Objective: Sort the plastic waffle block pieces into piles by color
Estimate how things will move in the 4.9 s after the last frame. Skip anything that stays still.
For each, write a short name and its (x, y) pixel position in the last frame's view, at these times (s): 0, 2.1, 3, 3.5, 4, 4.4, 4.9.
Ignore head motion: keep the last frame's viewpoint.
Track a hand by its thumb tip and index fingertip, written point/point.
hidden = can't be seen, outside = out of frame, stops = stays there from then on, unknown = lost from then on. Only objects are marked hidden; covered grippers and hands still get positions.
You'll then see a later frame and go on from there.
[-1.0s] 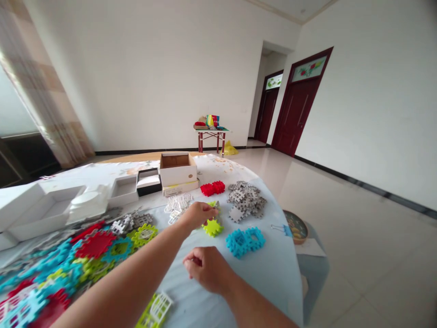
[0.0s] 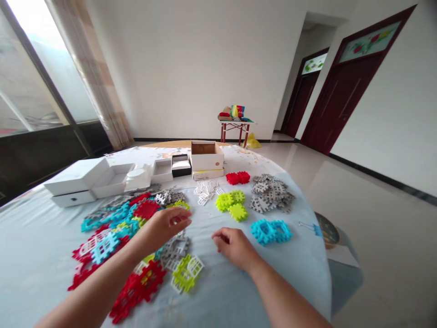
lime green open-center waffle block: (180, 206) (180, 206) (180, 206) (184, 210) (197, 228) (207, 208) (238, 192)
left hand: (191, 221)/(192, 219) (243, 187)/(239, 184) (172, 221)/(175, 214) (185, 212)/(185, 213) (196, 233)/(199, 212) (207, 216)/(207, 201) (241, 197)/(237, 185)

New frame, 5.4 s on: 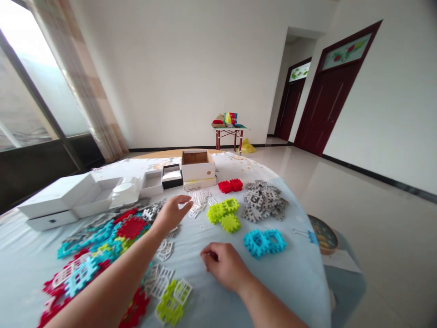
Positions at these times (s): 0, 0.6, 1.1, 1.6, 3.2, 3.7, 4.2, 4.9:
white lattice window piece: (169, 227) (169, 227) (169, 227) (168, 229) (175, 224) (193, 212) stops
white lattice window piece: hidden hidden hidden hidden (170, 233) (170, 233) (168, 239) (165, 246)
left hand: (192, 202)/(191, 200) (147, 238)/(151, 231) (163, 239)/(169, 230) (168, 220)/(169, 224) (182, 218)/(175, 229) (181, 211)/(179, 211) (171, 234)/(177, 227) (165, 237)/(170, 231)
right hand: (204, 256)/(200, 259) (203, 251)/(201, 255) (194, 241)/(191, 243) (193, 243)/(189, 246) stops

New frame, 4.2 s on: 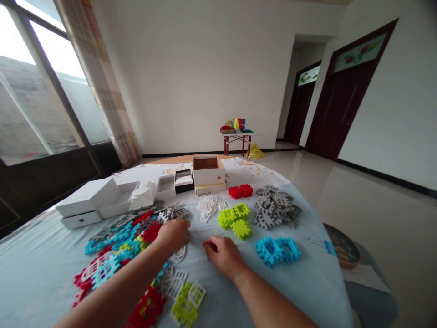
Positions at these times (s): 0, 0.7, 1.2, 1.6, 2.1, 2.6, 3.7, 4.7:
white lattice window piece: (183, 240) (180, 248) (179, 248) (179, 252) (195, 230) (211, 209) (207, 211) hidden
small white lattice piece: hidden hidden hidden hidden hidden hidden (184, 214) (193, 231)
left hand: (185, 237)/(190, 230) (180, 239)/(184, 233) (178, 255)/(184, 240) (169, 264)/(185, 243) unknown

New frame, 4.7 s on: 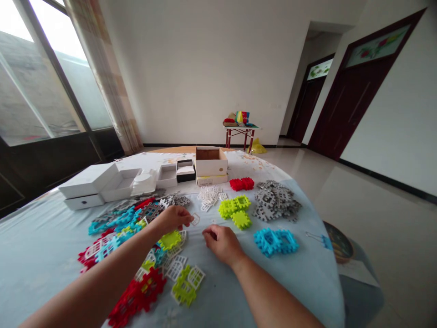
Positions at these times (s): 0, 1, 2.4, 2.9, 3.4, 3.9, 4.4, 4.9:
solid lime green waffle block: (171, 240) (169, 240) (174, 237) (224, 204) (227, 206) stops
solid red waffle block: (173, 219) (173, 219) (173, 219) (173, 219) (173, 219) (177, 220) (179, 220) (195, 225)
left hand: (197, 217)/(189, 222) (173, 246)/(174, 236) (174, 246)/(172, 233) (227, 209)/(221, 197) (196, 194)/(191, 192) (173, 228)/(177, 219) (175, 228)/(175, 228) (190, 219)/(188, 224)

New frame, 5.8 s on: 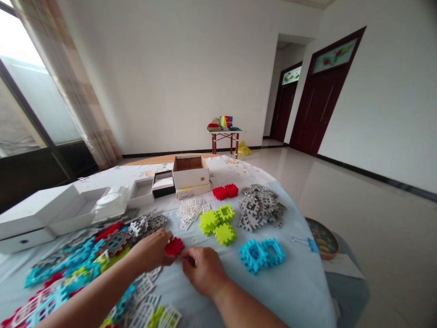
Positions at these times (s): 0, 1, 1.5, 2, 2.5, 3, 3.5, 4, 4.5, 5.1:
solid red waffle block: (175, 246) (219, 193) stops
gray waffle block: (118, 241) (115, 240) (114, 240) (106, 249) (83, 253) (106, 266) (135, 253) (218, 222) (252, 207) hidden
left hand: (172, 255)/(172, 244) (191, 194)/(188, 187) (126, 236)/(127, 231) (117, 256)/(118, 238) (92, 239)/(102, 241) (122, 261)/(119, 243) (131, 262)/(133, 244) (213, 234)/(213, 215) (249, 197)/(240, 185) (83, 252)/(87, 246)

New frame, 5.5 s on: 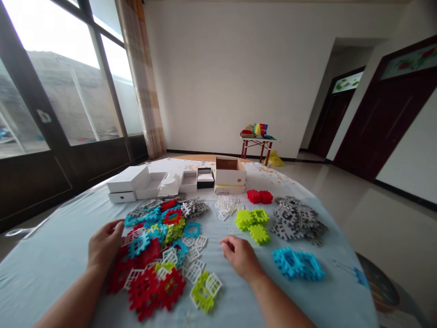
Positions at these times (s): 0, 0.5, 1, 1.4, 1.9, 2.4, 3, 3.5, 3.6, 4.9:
blue open-center waffle block: (192, 230) (192, 230) (196, 228) (218, 237) (244, 251) (260, 262) (267, 264) stops
right hand: (224, 244)/(220, 245) (209, 239)/(205, 237) (199, 231)/(196, 230) (218, 236)/(220, 225) (244, 262)/(235, 238) (258, 272)/(246, 259) (203, 259)/(196, 251) (192, 259)/(191, 254) (195, 249)/(195, 250) (220, 242)/(216, 240)

